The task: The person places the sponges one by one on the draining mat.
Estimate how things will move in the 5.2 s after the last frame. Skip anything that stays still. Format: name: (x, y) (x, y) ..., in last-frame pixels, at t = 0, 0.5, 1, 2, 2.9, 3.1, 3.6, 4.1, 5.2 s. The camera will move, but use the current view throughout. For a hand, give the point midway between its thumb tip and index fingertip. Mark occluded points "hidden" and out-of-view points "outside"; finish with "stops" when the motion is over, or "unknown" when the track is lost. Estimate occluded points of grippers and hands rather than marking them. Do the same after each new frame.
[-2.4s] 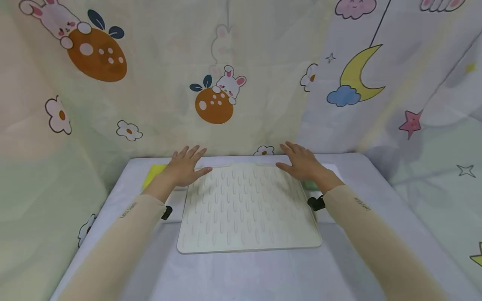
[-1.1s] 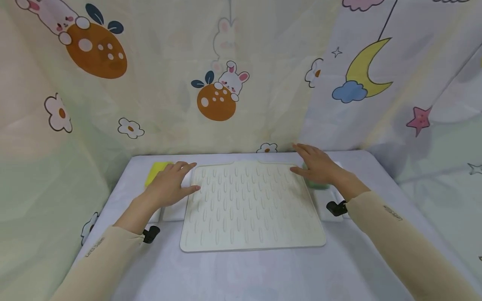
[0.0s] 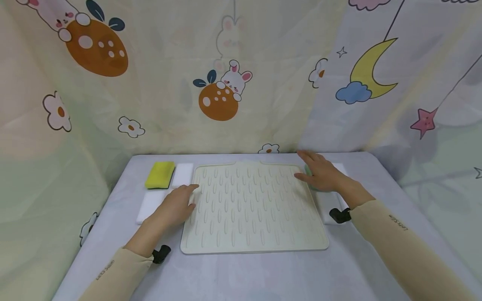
green sponge: (310, 175) (310, 175) (310, 175) (306, 172) (307, 172) (308, 171) (309, 171) (302, 172) (286, 175)
right hand: (299, 164) (301, 165) (310, 168) (316, 175) (313, 175) (312, 174) (312, 172) (303, 172) (287, 174)

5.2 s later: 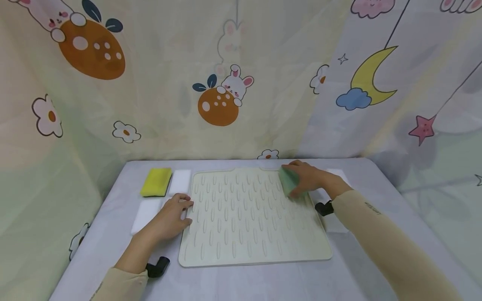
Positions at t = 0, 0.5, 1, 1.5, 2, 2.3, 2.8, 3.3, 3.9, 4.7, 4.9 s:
white sponge: (334, 222) (334, 222) (334, 222) (334, 222) (334, 222) (334, 222) (334, 222) (334, 222) (334, 222) (328, 215) (326, 214)
right hand: (288, 180) (286, 182) (286, 182) (297, 183) (312, 190) (317, 197) (322, 208) (326, 214) (325, 217) (324, 215) (321, 214)

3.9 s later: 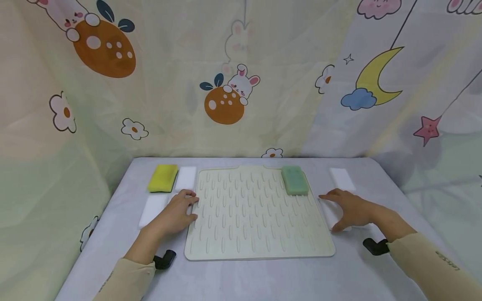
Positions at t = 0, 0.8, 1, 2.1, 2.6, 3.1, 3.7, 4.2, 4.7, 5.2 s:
white sponge: (333, 212) (331, 212) (329, 212) (310, 213) (304, 213) stops
right hand: (328, 215) (326, 213) (324, 212) (305, 213) (299, 213) (298, 214) (297, 215) (298, 215) (304, 213) (322, 208)

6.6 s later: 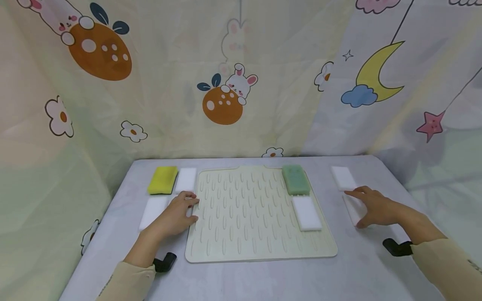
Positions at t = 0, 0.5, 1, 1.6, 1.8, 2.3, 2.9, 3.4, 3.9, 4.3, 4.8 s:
white sponge: (355, 209) (355, 209) (352, 209) (350, 209) (346, 207) (333, 199) (313, 187) (299, 182) (284, 178) (275, 179) (272, 180)
right hand: (353, 212) (353, 212) (352, 212) (350, 211) (345, 207) (331, 198) (311, 187) (296, 181) (281, 176) (273, 176) (269, 178)

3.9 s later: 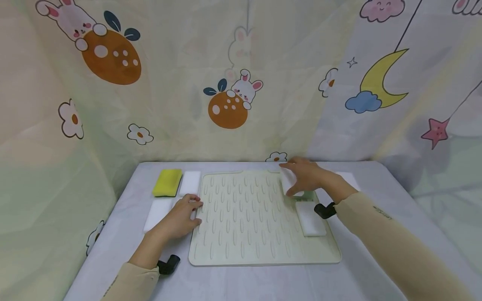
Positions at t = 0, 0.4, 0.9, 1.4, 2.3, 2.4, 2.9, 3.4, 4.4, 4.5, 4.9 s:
white sponge: (288, 181) (280, 183) (276, 184) (275, 184) (274, 184) (274, 184) stops
right hand: (285, 180) (277, 180) (273, 182) (272, 184) (271, 185) (272, 185) (275, 184) (285, 187) (303, 210) (302, 212) (303, 218)

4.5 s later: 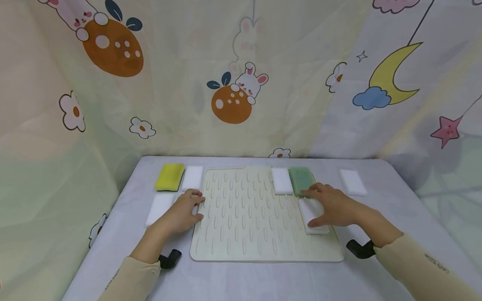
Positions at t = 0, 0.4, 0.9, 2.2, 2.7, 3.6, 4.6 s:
white sponge: (313, 215) (311, 215) (310, 214) (290, 209) stops
right hand: (306, 210) (307, 216) (305, 216) (286, 210) (281, 213) (289, 206) (334, 180)

